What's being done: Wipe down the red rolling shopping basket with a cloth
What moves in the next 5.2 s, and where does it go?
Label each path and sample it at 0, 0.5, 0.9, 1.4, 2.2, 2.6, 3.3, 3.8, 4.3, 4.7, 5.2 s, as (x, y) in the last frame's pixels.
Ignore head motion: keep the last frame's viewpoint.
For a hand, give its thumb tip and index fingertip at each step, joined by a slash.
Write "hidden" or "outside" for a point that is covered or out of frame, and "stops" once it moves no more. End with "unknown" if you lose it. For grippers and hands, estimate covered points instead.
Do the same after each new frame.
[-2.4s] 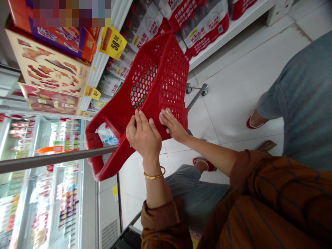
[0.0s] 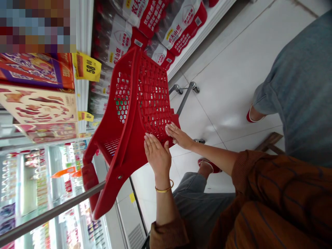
red rolling shopping basket: (137, 121) (135, 120) (132, 117) (133, 117) (133, 121) (126, 126) (123, 134) (123, 139) (120, 148) (122, 155) (125, 155)
small white cloth: (169, 129) (166, 130) (162, 126) (145, 123) (160, 129) (125, 126) (127, 126) (129, 126) (134, 126) (139, 130) (138, 141)
left hand: (166, 142)/(151, 134) (156, 136)/(139, 128) (143, 127)/(119, 122) (134, 131)/(117, 126) (137, 138)/(120, 133) (134, 142)/(121, 135) (135, 145)/(123, 137) (138, 146)/(122, 139) (141, 154)/(122, 148) (145, 156)/(125, 152) (146, 160)/(132, 150)
right hand: (173, 137)/(165, 129) (171, 137)/(163, 129) (167, 134)/(160, 125) (152, 129)/(139, 122) (165, 135)/(157, 129) (132, 139)/(118, 135) (134, 137)/(121, 137) (136, 130)/(124, 130) (142, 129)/(129, 129) (149, 133)/(132, 134) (143, 143)/(132, 139)

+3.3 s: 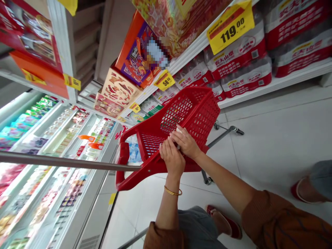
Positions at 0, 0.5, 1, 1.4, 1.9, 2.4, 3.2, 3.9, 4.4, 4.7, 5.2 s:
red rolling shopping basket: (171, 135) (171, 139) (167, 145) (166, 151) (167, 152) (165, 154) (161, 157) (163, 154) (165, 155) (164, 155) (162, 157)
small white cloth: (177, 131) (179, 132) (184, 134) (188, 139) (187, 147) (181, 148) (190, 144) (184, 149) (198, 139) (191, 143) (183, 147)
left hand: (175, 149)/(170, 137) (178, 151)/(171, 139) (179, 159)/(170, 145) (182, 162)/(173, 149) (182, 166)/(177, 151) (180, 168)/(178, 153) (185, 166)/(173, 151) (189, 167)/(178, 151) (187, 168)/(176, 151) (187, 169)/(176, 151) (186, 170)/(174, 152)
right hand: (177, 141)/(169, 136) (183, 137)/(174, 133) (188, 139)/(179, 134) (194, 146)/(181, 139) (191, 151)/(182, 143) (185, 153)/(175, 148) (188, 147)/(187, 142) (180, 150)/(182, 146) (192, 138)/(195, 138) (187, 143)/(185, 139) (183, 157)/(176, 148)

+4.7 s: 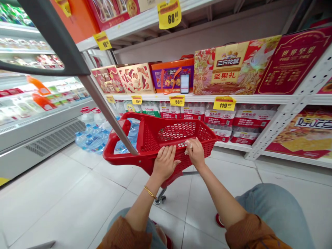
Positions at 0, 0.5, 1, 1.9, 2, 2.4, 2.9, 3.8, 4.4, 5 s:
small white cloth: (188, 145) (180, 146) (186, 146) (175, 148) (175, 148) (179, 149) (190, 146) (176, 145) (180, 147) (193, 146)
right hand: (187, 144)/(185, 141) (176, 153)/(175, 145) (183, 147)/(182, 143) (173, 150)/(171, 146) (173, 150)/(171, 146) (178, 148)/(176, 146) (188, 145)/(186, 144) (175, 148)/(173, 143) (180, 147)/(178, 146) (192, 143)/(192, 144)

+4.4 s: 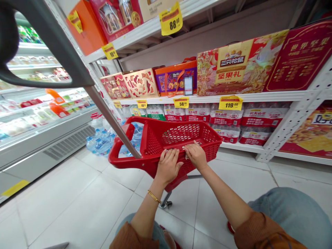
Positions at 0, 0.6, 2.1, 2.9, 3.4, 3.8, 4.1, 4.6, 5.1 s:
small white cloth: (186, 149) (200, 148) (180, 153) (193, 149) (191, 151) (191, 150) (203, 150) (200, 148) (187, 147)
left hand: (182, 161)/(179, 151) (180, 161)/(179, 150) (173, 160)/(174, 151) (175, 157)/(173, 150) (191, 159)/(186, 147) (188, 161)/(186, 149) unknown
right hand: (186, 149)/(184, 148) (198, 145)/(198, 146) (179, 151)/(178, 149) (192, 147)/(191, 148) (189, 149)/(189, 150) (190, 151)/(190, 149) (201, 149)/(201, 148) (197, 147)/(196, 144) (186, 147)/(185, 146)

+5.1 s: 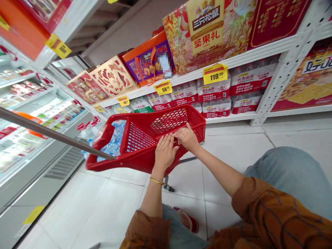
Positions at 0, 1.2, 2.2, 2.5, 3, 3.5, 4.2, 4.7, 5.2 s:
red rolling shopping basket: (153, 139) (156, 134) (158, 132) (158, 131) (160, 129) (163, 131) (170, 129) (171, 129) (173, 130)
small white cloth: (177, 136) (193, 124) (191, 124) (196, 121) (197, 117) (194, 121) (185, 138) (182, 139) (181, 135)
left hand: (177, 146)/(174, 135) (178, 140)/(174, 129) (179, 139)/(175, 129) (180, 137)/(175, 127) (182, 134)/(181, 124) (182, 134)/(182, 124) (178, 143)/(187, 139) (173, 143)/(184, 137) (171, 142)/(184, 133)
right hand: (175, 136)/(175, 135) (190, 123)/(189, 120) (189, 125)/(187, 122) (195, 119)/(192, 118) (194, 120)/(194, 114) (192, 124)/(193, 117) (182, 143)/(183, 136) (178, 146)/(182, 137) (174, 139)/(180, 130)

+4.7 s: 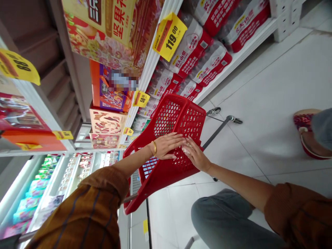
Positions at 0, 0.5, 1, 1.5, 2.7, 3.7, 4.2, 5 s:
small white cloth: (185, 146) (182, 140) (184, 140) (192, 143) (177, 137) (192, 146) (179, 146) (189, 149)
left hand: (177, 159)/(185, 142) (175, 158)/(182, 138) (175, 153)/(180, 133) (175, 152)/(180, 135) (169, 179)/(179, 165) (170, 174)/(179, 161) (171, 173)/(178, 162) (172, 172)/(177, 162)
right hand: (187, 154)/(182, 145) (179, 147)/(176, 139) (187, 147)/(184, 139) (196, 151)/(193, 141) (178, 145)/(174, 140) (194, 152)/(188, 146) (179, 154)/(175, 147) (191, 154)/(186, 149)

